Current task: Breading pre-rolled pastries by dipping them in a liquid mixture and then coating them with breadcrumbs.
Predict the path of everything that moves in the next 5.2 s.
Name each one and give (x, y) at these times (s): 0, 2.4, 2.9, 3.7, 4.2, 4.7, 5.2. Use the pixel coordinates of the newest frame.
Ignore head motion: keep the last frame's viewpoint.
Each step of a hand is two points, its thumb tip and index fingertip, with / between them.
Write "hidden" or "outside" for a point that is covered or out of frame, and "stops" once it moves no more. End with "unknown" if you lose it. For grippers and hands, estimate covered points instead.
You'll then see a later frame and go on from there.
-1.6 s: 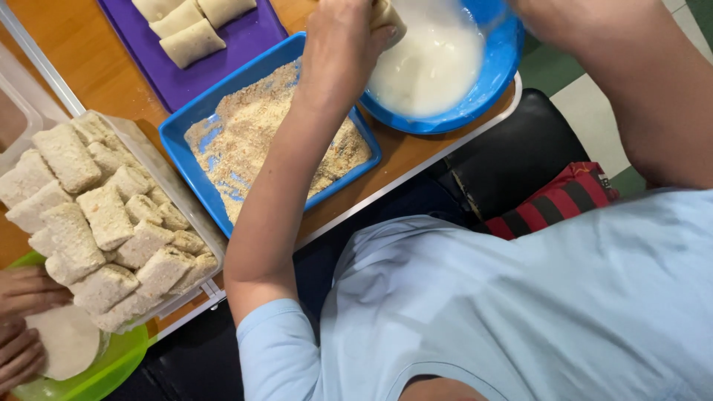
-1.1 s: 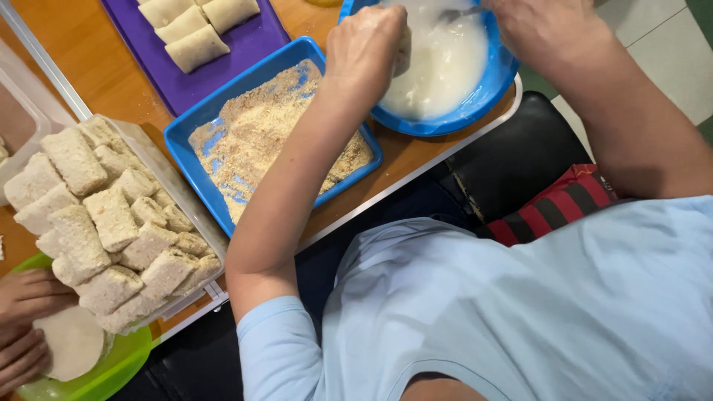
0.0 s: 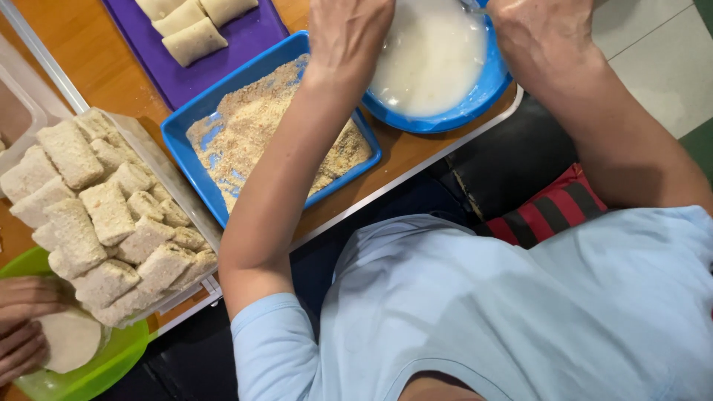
rolled pastry: hidden hidden hidden (388, 74) (395, 84) (401, 89) (413, 90)
metal spoon: hidden (431, 38) (425, 40) (424, 65) (436, 74) (438, 76) (444, 75)
right hand: outside/(530, 13) (462, 35)/(457, 37) (457, 37)/(452, 37) (458, 54)/(455, 56) (467, 63)/(462, 55) (473, 63)/(464, 54) (482, 62)/(474, 53)

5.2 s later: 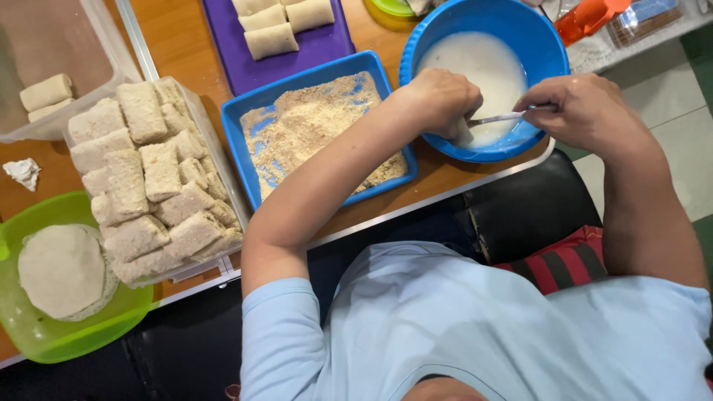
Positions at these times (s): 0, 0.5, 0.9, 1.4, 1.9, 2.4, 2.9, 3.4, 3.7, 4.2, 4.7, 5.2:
rolled pastry: (460, 128) (467, 120) (471, 102) (476, 84) (484, 77) (464, 57) (313, 128) (306, 138) (306, 138) (306, 142) (299, 142) (299, 142)
metal spoon: (497, 118) (505, 77) (499, 86) (490, 99) stops
left hand: (453, 132)/(461, 118) (457, 127)/(467, 109) (462, 106)/(471, 86) (469, 80)/(478, 60) (496, 89)/(481, 61) (457, 65)/(444, 39) (316, 135)/(304, 123) (299, 161)/(276, 144) (319, 187)/(285, 157) (301, 149)/(294, 137) (298, 164)/(278, 132) (313, 195)/(291, 165)
right hand: (527, 117)/(521, 108) (536, 82)/(539, 81) (515, 83)/(519, 86) (507, 73)/(509, 72) (484, 89)/(488, 70) (466, 75)/(470, 53) (322, 129)/(322, 112) (338, 157)/(338, 143) (328, 186)/(322, 155) (312, 147)/(302, 135) (319, 154)/(305, 152) (346, 179)/(341, 177)

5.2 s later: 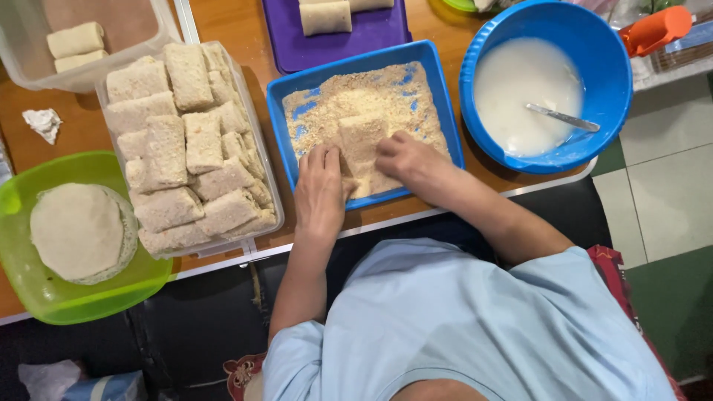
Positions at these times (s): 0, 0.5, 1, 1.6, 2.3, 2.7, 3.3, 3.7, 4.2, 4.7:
rolled pastry: (363, 130) (362, 128) (368, 127) (368, 127) (360, 104) stops
left hand: (352, 185)/(336, 151) (350, 150)/(344, 121) (364, 179)/(333, 130) (349, 152)/(345, 140) (362, 133)/(353, 101) (361, 136)/(351, 97) (363, 138)/(353, 100) (364, 139)/(353, 103) (366, 143)/(353, 108) (369, 144)/(350, 107)
right hand: (392, 173)/(386, 171) (370, 134)/(361, 117) (395, 151)/(398, 118) (387, 130)/(390, 123) (381, 108)/(376, 101) (382, 109)/(381, 100) (392, 108)/(379, 101) (390, 106)/(374, 96) (393, 109)/(377, 105) (392, 111)/(378, 104)

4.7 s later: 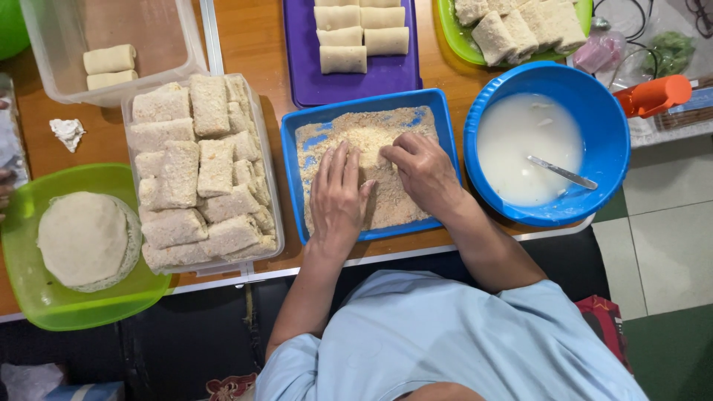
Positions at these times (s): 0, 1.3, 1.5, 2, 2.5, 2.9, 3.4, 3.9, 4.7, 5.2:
rolled pastry: (368, 150) (365, 171) (365, 171) (364, 169) (369, 167) (364, 167) (368, 171) (376, 172) (368, 164) (375, 167)
left hand: (372, 186)/(357, 150) (357, 213)/(345, 190) (350, 201)/(344, 185) (359, 194)/(350, 156) (355, 210)/(341, 173) (357, 187)/(348, 153) (367, 203)/(354, 159) (355, 206)/(344, 183) (364, 193)/(348, 152) (366, 219)/(349, 188)
right hand: (397, 159)/(384, 152) (387, 206)/(385, 198) (381, 190)/(379, 182) (372, 187)/(360, 153) (403, 194)/(401, 168) (377, 178)/(369, 156) (376, 195)/(376, 151) (411, 186)/(408, 174) (371, 186)/(375, 146) (388, 218)/(392, 195)

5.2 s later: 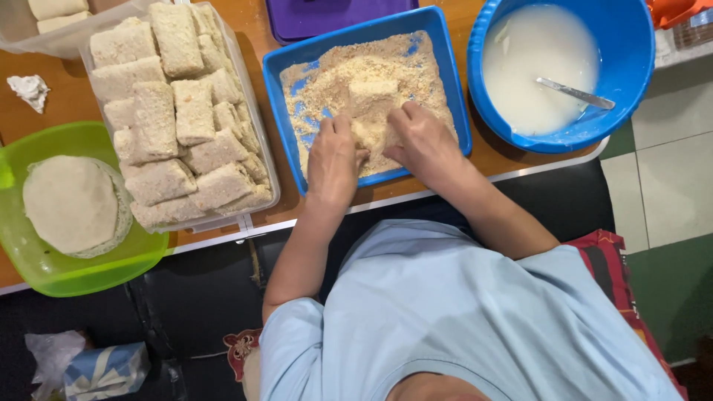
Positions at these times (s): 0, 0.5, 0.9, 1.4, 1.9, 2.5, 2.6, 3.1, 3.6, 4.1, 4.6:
left hand: (366, 156)/(346, 122) (352, 114)/(352, 91) (351, 134)/(356, 93) (358, 140)/(357, 103) (372, 168)/(343, 112) (355, 128)/(355, 96) (353, 130)/(359, 91) (340, 134)/(341, 87) (332, 119)/(332, 76) (349, 130)/(333, 86) (356, 105)/(342, 70)
right hand: (389, 151)/(393, 125) (374, 94)/(368, 82) (382, 118)/(368, 86) (373, 136)/(364, 99) (398, 140)/(408, 104) (395, 102)/(381, 84) (391, 112)/(374, 86) (403, 104)/(402, 66) (415, 85)/(383, 53) (397, 122)/(399, 91) (415, 70)/(404, 48)

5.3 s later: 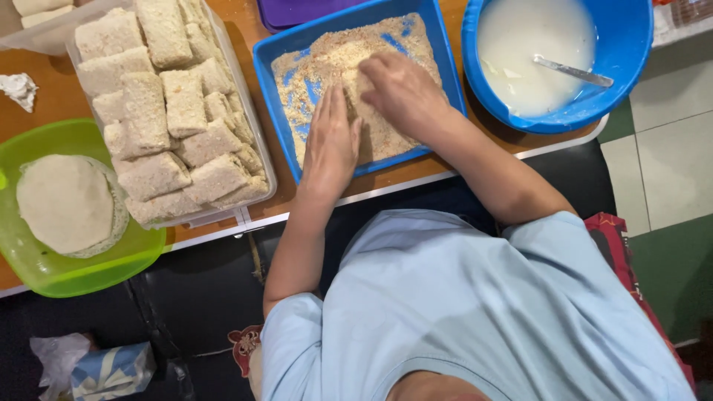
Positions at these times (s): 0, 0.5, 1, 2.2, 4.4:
rolled pastry: (365, 87) (366, 102) (363, 92) (364, 112) hidden
left hand: (357, 121)/(335, 84) (353, 142)/(329, 88) (356, 139)/(334, 93) (372, 122)/(360, 90) (352, 126)/(342, 87)
right hand: (367, 96)/(364, 65) (370, 128)/(361, 96) (370, 106)/(367, 81) (374, 122)/(370, 97) outside

